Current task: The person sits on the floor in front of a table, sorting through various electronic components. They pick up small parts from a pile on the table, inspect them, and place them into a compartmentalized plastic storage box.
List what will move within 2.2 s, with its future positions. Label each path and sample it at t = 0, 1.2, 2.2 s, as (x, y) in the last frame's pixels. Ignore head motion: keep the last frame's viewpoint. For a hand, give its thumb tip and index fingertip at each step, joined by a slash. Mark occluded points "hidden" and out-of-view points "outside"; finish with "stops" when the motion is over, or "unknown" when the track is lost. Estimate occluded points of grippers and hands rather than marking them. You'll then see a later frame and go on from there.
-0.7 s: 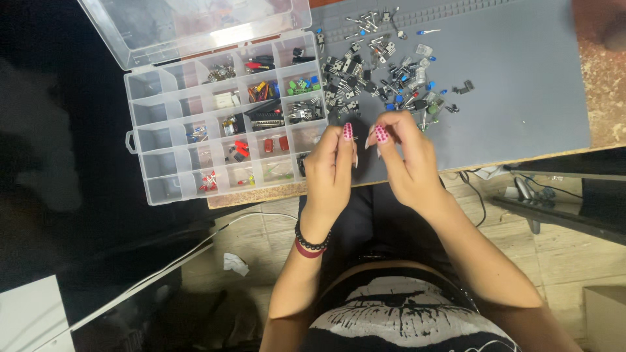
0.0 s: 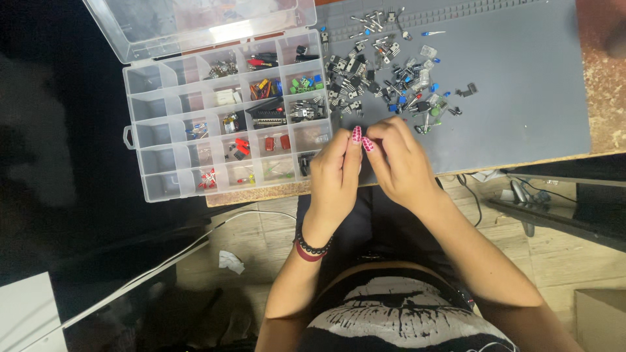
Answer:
small electronic component with metal leads: (362, 138) (378, 139) (369, 139)
left hand: (355, 140)/(358, 156) (377, 140)/(376, 131) (362, 140)/(365, 157)
right hand: (370, 140)/(366, 136) (387, 138)/(372, 146) (372, 145)/(369, 141)

